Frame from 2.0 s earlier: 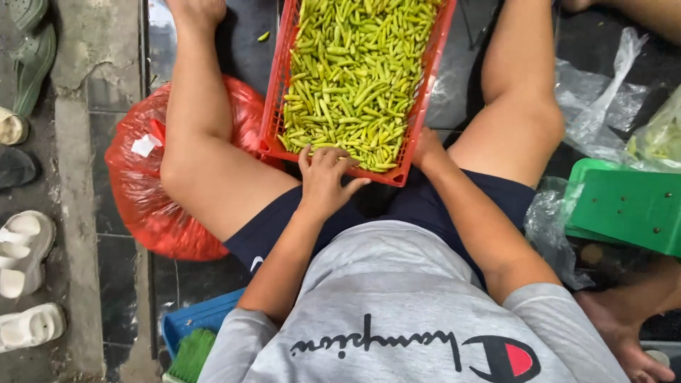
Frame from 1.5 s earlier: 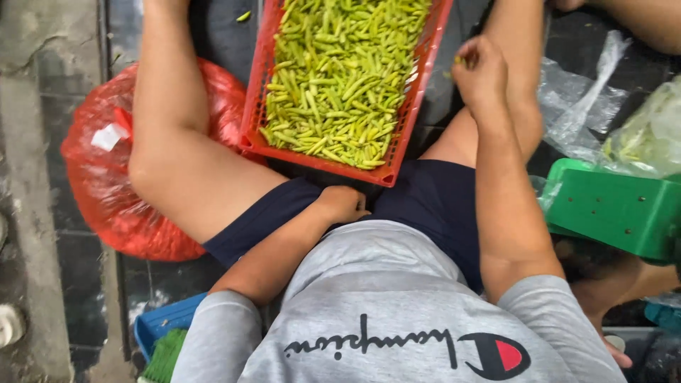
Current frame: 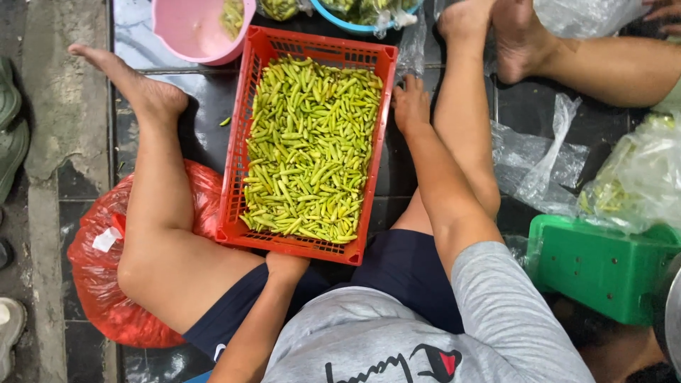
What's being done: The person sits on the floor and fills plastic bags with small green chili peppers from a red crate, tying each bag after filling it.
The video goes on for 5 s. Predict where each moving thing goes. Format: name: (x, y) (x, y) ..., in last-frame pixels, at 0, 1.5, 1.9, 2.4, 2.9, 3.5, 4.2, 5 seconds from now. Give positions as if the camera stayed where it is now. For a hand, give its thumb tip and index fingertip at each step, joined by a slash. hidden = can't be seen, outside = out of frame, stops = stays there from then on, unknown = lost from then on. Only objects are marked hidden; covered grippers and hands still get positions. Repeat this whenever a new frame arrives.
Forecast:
small clear plastic bag: (535, 162) (535, 162) (535, 162) (535, 162) (535, 162) (350, 140) (278, 144) (297, 146)
left hand: (315, 257)/(314, 249) (325, 216)/(321, 199) (350, 266)/(341, 254) (344, 278)/(340, 261) (361, 278)/(357, 256) (322, 187)/(322, 159) (278, 191)/(282, 189) (305, 194)/(299, 186)
right hand: (393, 105)/(397, 94) (408, 136)/(417, 114) (489, 196)/(497, 198) (496, 152)/(494, 139) (496, 143)/(508, 131) (365, 171)/(372, 159) (334, 144)/(343, 133) (323, 174)/(317, 178)

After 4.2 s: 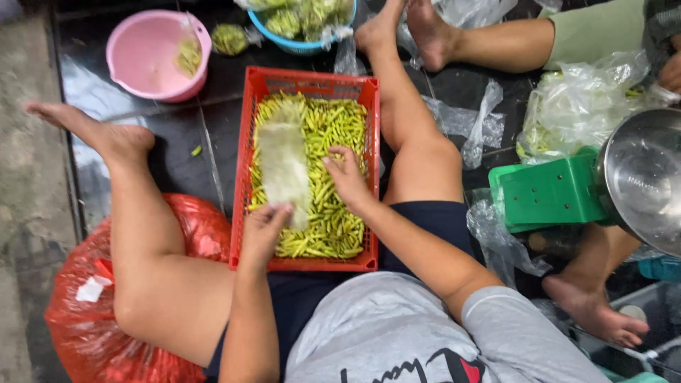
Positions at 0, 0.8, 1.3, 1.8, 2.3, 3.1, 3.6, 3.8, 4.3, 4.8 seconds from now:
small clear plastic bag: (284, 165) (296, 166) (309, 176) (309, 196) (315, 203) (313, 190) (308, 188) (297, 186) (286, 185) (296, 184)
left hand: (291, 207)/(292, 206) (312, 207)/(304, 202) (302, 201)/(303, 203) (298, 198)/(295, 192) (309, 204)/(299, 196) (313, 205)/(309, 204) (324, 195)/(297, 162) (315, 195)/(282, 168) (303, 191)/(267, 164) (311, 195)/(277, 162)
right hand: (332, 158)/(336, 148) (320, 188)/(316, 192) (320, 190)/(323, 195) (317, 191)/(318, 194) (319, 200)/(321, 177) (324, 202)/(321, 203) (298, 200)/(291, 200) (310, 144)/(305, 140) (309, 196)/(308, 165) (319, 198)/(324, 178)

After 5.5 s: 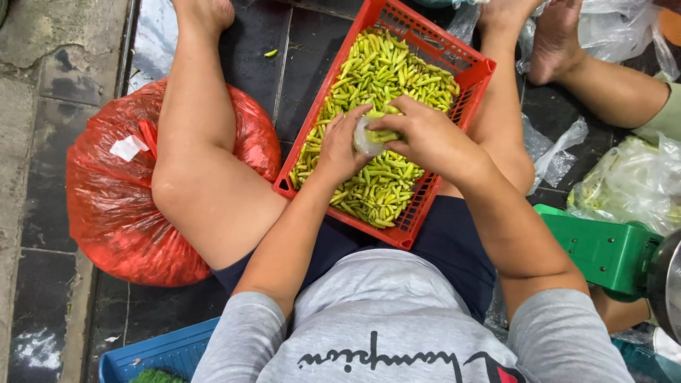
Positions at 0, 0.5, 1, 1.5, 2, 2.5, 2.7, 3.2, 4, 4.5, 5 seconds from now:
small clear plastic bag: (368, 136) (369, 136) (366, 138) (384, 153) (379, 148) (376, 147) (378, 146) (376, 145) (373, 139) (377, 141) (378, 143)
handful of green chilies: (382, 130) (373, 136) (369, 136) (386, 153) (380, 147) hidden hidden hidden hidden hidden hidden
handful of green chilies: hidden hidden hidden hidden (409, 127) (390, 139) (383, 142) hidden hidden hidden hidden
handful of green chilies: hidden hidden hidden hidden hidden hidden hidden hidden hidden (397, 149) (412, 129)
left hand: (376, 151)/(370, 106) (382, 152)/(365, 98) (385, 151)/(359, 99) (392, 171)/(385, 112) (385, 167)/(382, 108) (387, 164)/(376, 100) (389, 160)/(369, 100) (389, 159)/(365, 99) (389, 149)/(352, 92) (391, 153)/(364, 94) (392, 157)/(367, 97)
right hand: (390, 144)/(380, 129) (387, 148)/(364, 132) (383, 129)/(393, 100) (367, 157)/(375, 130) (401, 135)/(396, 122) (395, 148)/(383, 130) (398, 148)/(387, 135) (380, 158)/(373, 146) (361, 161)/(366, 141) (391, 158)/(389, 140) (405, 142)/(400, 118)

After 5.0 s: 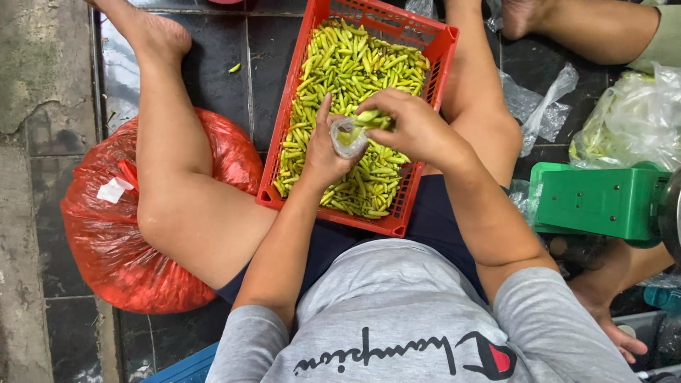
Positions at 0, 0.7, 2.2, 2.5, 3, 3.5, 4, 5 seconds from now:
small clear plastic bag: (348, 137) (345, 139) (350, 132) (355, 134) (363, 140) (380, 120) (354, 131) (348, 145)
handful of green chilies: (371, 118) (351, 135) hidden hidden hidden hidden hidden hidden
left hand: (365, 148)/(326, 94) (364, 147)/(317, 97) (366, 151)/(332, 100) (359, 149)/(354, 124) (359, 155)/(355, 139) (362, 154)/(370, 147) (330, 125)/(362, 134) (345, 169)/(345, 128)
right hand: (368, 133)/(357, 109) (360, 138)/(348, 126) (349, 127)/(354, 117) (360, 118)/(371, 112) (383, 114)/(377, 110) (367, 139)/(374, 115) (327, 146)/(330, 142) (339, 152)/(333, 143)

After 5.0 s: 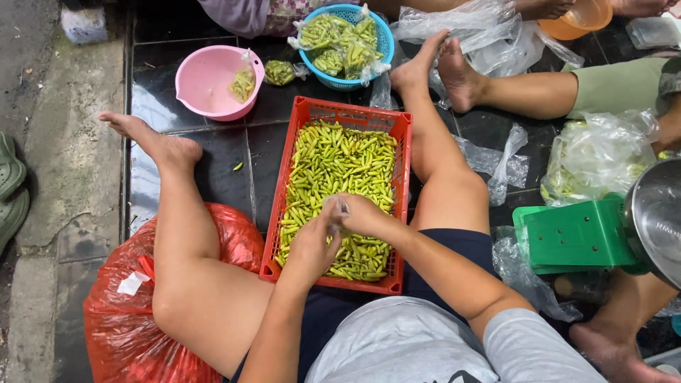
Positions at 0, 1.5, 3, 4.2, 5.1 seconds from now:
small clear plastic bag: (492, 163) (492, 163) (492, 163) (492, 163) (400, 158)
left hand: (337, 235)/(332, 201) (335, 216)/(329, 200) (327, 210)/(321, 189) (330, 209)/(326, 196) (327, 207)/(327, 195)
right hand: (332, 222)/(326, 215) (336, 214)/(338, 209) (343, 230)/(333, 220) (466, 182)/(471, 165) (424, 151)/(427, 146)

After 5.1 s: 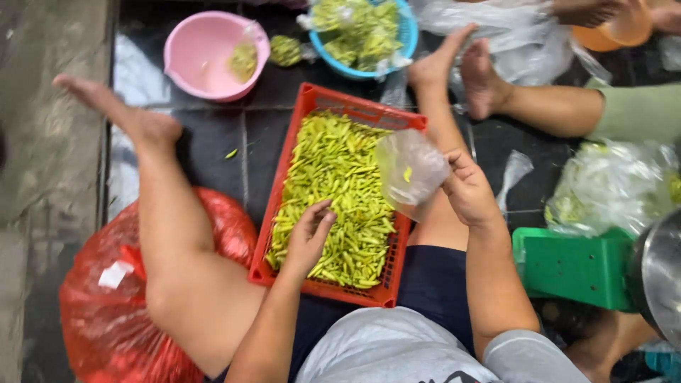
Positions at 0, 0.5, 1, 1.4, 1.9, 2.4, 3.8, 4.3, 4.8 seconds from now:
small clear plastic bag: (411, 170) (343, 212) (328, 203) (314, 167) (321, 174) (336, 210) (338, 213) (326, 212) (339, 237)
left hand: (328, 216)/(329, 202) (306, 210)/(297, 188) (291, 215)/(288, 200) (312, 215)/(305, 219) (317, 219)/(318, 219) (327, 226)/(328, 224) (347, 232)/(343, 218) (332, 226)/(328, 223) (347, 260)/(339, 200)
right hand: (439, 168)/(443, 162) (354, 208)/(349, 204) (366, 177)/(355, 178) (323, 228)/(328, 202) (339, 214)/(333, 202) (348, 207)/(344, 210) (353, 222)/(341, 198) (342, 231)/(336, 229) (348, 245)/(338, 227)

